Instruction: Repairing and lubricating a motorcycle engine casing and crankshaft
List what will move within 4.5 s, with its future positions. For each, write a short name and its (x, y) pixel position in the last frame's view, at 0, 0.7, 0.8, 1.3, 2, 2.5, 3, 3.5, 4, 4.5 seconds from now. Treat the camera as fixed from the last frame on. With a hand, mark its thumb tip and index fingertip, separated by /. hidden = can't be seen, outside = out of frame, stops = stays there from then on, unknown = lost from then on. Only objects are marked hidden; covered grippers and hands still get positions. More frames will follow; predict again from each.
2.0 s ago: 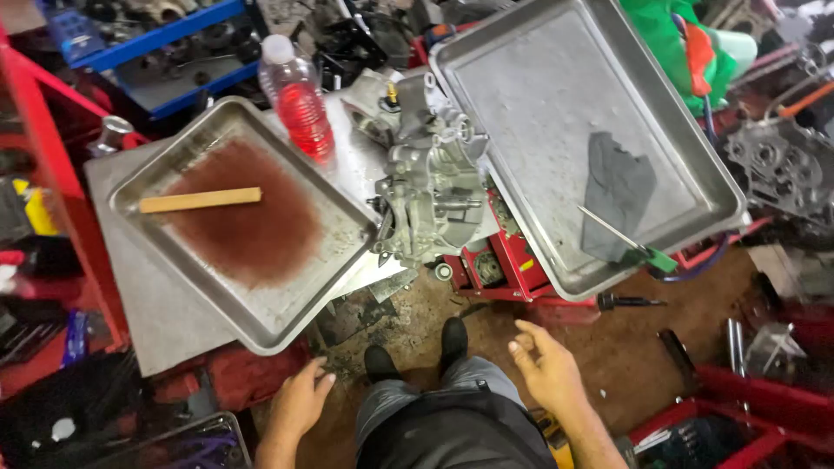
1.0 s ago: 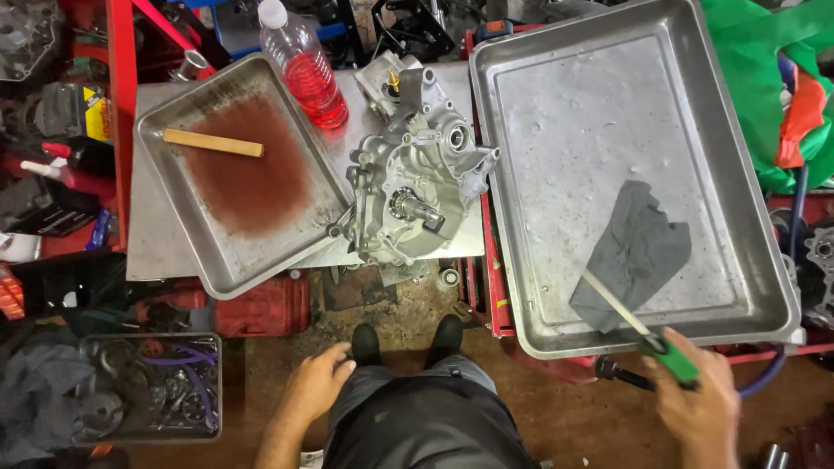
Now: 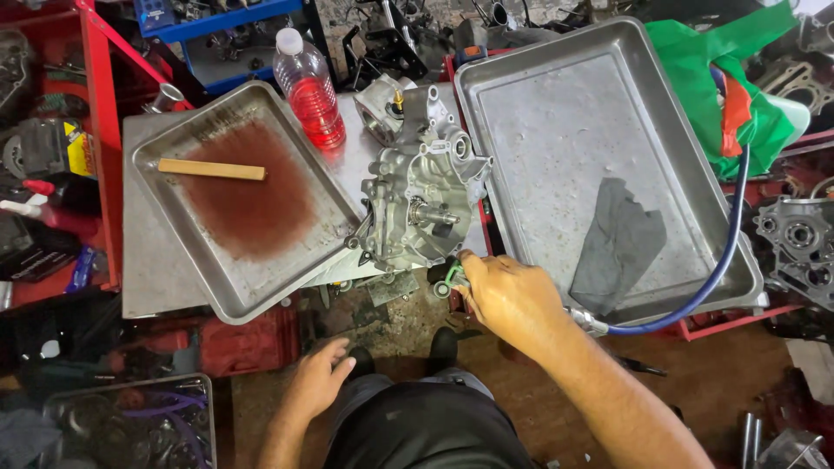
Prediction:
green and black air blow gun: (457, 275) (525, 325) (556, 338) (551, 282) (542, 206) (544, 196) (561, 260) (529, 312) (555, 285) (546, 312)
left hand: (351, 360)/(348, 341) (427, 301)/(435, 287) (442, 271)/(446, 263) (463, 259)/(465, 249) (442, 278)/(441, 268) (433, 292)/(433, 283) (380, 278)/(371, 271) (377, 263)/(367, 257) (376, 265)/(365, 257) (419, 271)/(421, 265)
right hand: (464, 286)/(471, 259) (522, 346)/(531, 310) (558, 360)/(560, 319) (561, 303)/(565, 277) (546, 225)/(556, 205) (546, 215)/(553, 191) (570, 282)/(564, 248) (538, 333)/(533, 294) (562, 301)/(562, 276) (556, 332)/(552, 299)

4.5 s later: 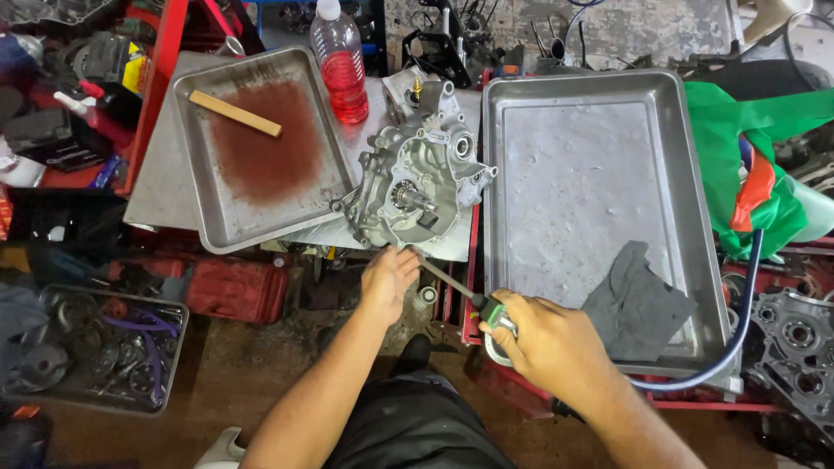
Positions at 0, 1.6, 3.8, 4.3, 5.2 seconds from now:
green and black air blow gun: (490, 310) hidden (512, 300) stops
yellow pump oil can: hidden hidden outside outside (424, 271)
left hand: (394, 249)/(401, 247) outside unknown

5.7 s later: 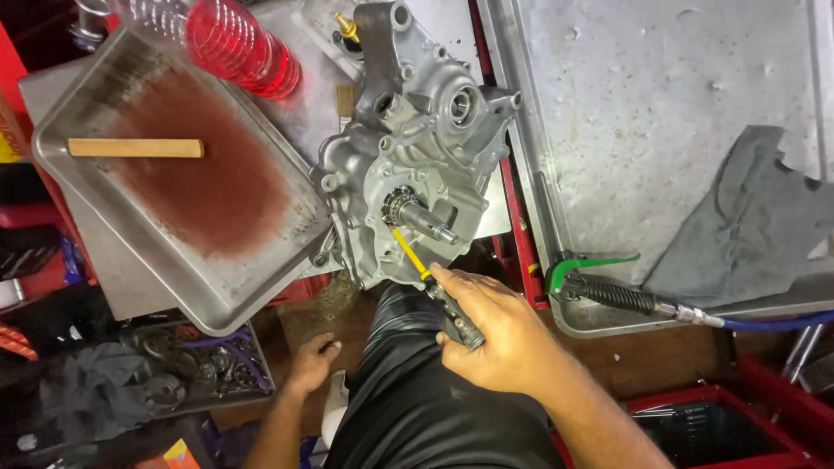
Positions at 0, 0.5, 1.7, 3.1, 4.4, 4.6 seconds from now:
yellow pump oil can: (452, 313) (488, 290) (513, 237) (584, 206) (578, 208) (575, 201)
right hand: (444, 334)/(438, 267) (479, 319)/(475, 248) (519, 265)/(472, 207) (561, 227)/(549, 166) (552, 226)/(538, 164) (546, 217)/(534, 164)

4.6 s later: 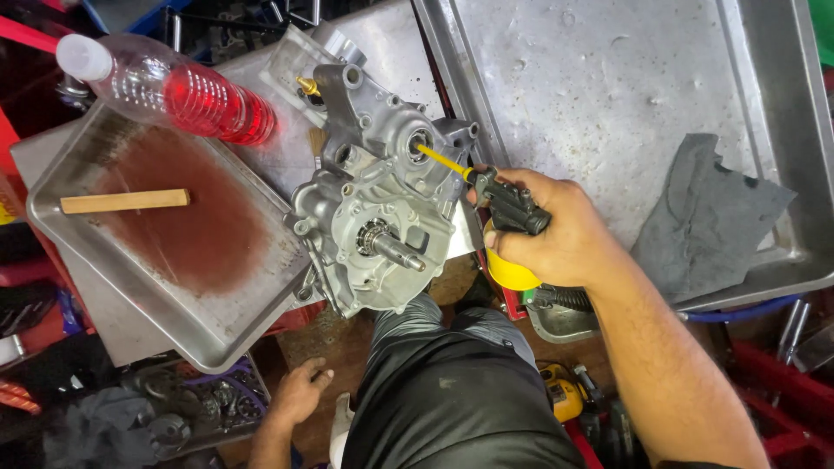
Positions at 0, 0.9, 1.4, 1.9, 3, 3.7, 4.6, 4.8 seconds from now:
yellow pump oil can: (512, 225) (526, 228) (580, 176) (583, 234) stops
silver engine casing with crankshaft: (377, 194) (377, 194) (380, 197) (374, 206) (407, 223) (445, 200) (438, 206) (437, 204)
left hand: (331, 372)/(325, 361) (329, 365)/(323, 353) (290, 333)/(281, 305) (306, 299)/(302, 271) (336, 322)/(331, 330) (440, 337)/(417, 329) (456, 336)/(440, 320) (461, 333)/(443, 309)
right hand: (491, 240)/(474, 194) (511, 245)/(490, 193) (555, 183)/(594, 136) (563, 240)/(645, 198) (427, 293)/(450, 256) (504, 240)/(532, 198) (485, 244)/(506, 204) (485, 245)/(505, 208)

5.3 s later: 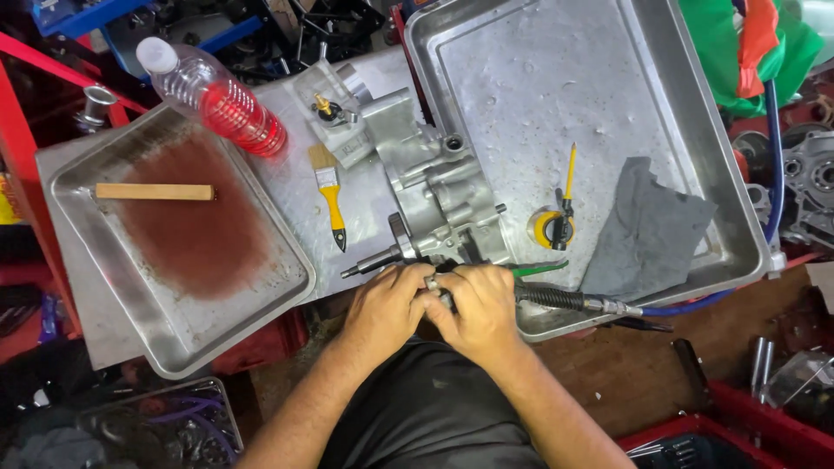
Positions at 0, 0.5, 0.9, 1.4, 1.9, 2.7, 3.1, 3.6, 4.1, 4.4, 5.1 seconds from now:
left hand: (433, 290)/(431, 268) (466, 133)/(437, 109) (473, 138)/(444, 112) (456, 121)/(450, 120) (470, 139)/(447, 110) (471, 137)/(441, 111) (470, 135)/(435, 114) (471, 134)/(438, 114) (467, 136)/(433, 111) stops
right hand: (422, 294)/(438, 280) (424, 278)/(438, 288) (421, 287)/(426, 297) (426, 290)/(431, 300) (415, 279)/(426, 298) (422, 275)/(427, 293) (430, 281)/(429, 297) (415, 275)/(424, 295) (426, 280)/(433, 293) (423, 277)/(431, 300) (435, 281)/(442, 300)

